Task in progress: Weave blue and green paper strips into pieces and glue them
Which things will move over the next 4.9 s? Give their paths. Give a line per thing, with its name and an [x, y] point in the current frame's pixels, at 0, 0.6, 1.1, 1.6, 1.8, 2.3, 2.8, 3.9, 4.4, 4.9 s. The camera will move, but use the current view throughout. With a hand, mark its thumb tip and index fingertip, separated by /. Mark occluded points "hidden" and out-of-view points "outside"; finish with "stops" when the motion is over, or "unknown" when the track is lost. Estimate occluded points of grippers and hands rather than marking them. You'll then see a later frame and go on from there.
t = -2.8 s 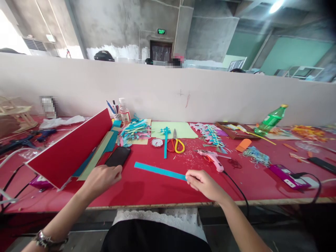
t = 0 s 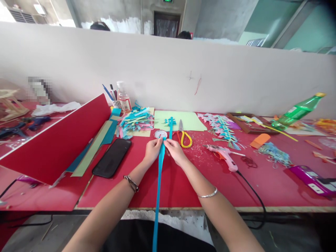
long blue paper strip: [159, 188] [161, 185] [163, 182] [161, 176] [161, 174] [164, 170] [163, 167] [162, 163] [164, 158] [163, 154]

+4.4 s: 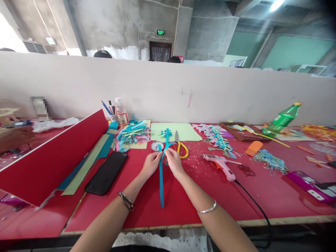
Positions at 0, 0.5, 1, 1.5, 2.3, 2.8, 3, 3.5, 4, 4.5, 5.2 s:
long blue paper strip: [161, 170] [160, 166] [160, 162] [157, 159] [159, 155] [160, 153] [160, 151] [163, 149] [163, 147] stops

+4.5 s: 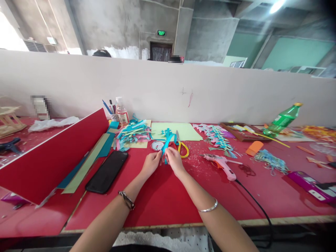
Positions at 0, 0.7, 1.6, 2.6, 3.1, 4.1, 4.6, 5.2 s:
long blue paper strip: [166, 145] [166, 145] [166, 145] [173, 153] [177, 135] [171, 139] stops
narrow blue paper strip: hidden hidden hidden [170, 148] [174, 137] hidden hidden hidden
left hand: [162, 150]/[162, 162] [161, 150]/[161, 160] [158, 148]/[158, 157] [171, 160]/[165, 169] [168, 157]/[166, 167] [169, 164]/[167, 169] [133, 156]/[131, 151] [86, 167]/[83, 164]
right hand: [164, 149]/[166, 157] [162, 152]/[166, 158] [163, 152]/[167, 158] [182, 130]/[179, 137] [175, 115]/[176, 121] [171, 122]/[170, 121] [175, 157]/[172, 158] [182, 176]/[180, 177]

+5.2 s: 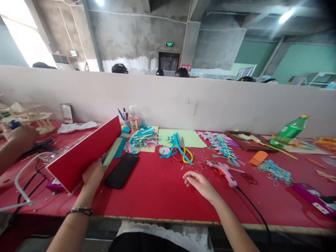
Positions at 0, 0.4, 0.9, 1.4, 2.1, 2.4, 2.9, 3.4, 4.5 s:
light green paper strip: [108, 157] [108, 158] [110, 153] [175, 166] [174, 197] [170, 197] [171, 198] [161, 205] [161, 192]
left hand: [105, 165]/[102, 162] [106, 163]/[103, 163] [107, 163]/[103, 160] [154, 185]/[158, 182] [151, 201]/[150, 203] [141, 200]/[142, 204] [138, 204]/[144, 199] [178, 167]/[179, 166] [165, 149]/[164, 156]
right hand: [186, 177]/[184, 179] [189, 180]/[187, 182] [194, 181]/[191, 182] [183, 191]/[183, 177] [178, 197]/[178, 200] [198, 195]/[198, 197] [212, 194]/[210, 196] [187, 163]/[184, 164] [166, 150]/[167, 155]

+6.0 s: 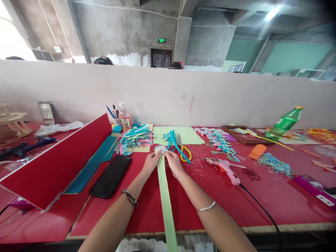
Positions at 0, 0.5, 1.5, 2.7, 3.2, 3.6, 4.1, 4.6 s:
light green paper strip: [166, 202] [165, 196] [170, 191] [170, 177] [166, 180] [166, 172] [164, 172] [163, 170]

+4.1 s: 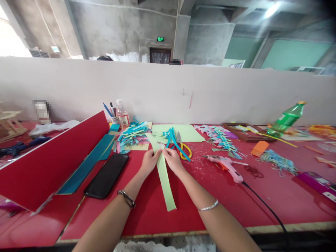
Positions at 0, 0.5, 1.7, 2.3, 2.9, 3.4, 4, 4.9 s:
light green paper strip: [163, 170] [162, 168] [162, 171] [162, 168] [161, 165] [161, 163] [161, 160] [161, 160]

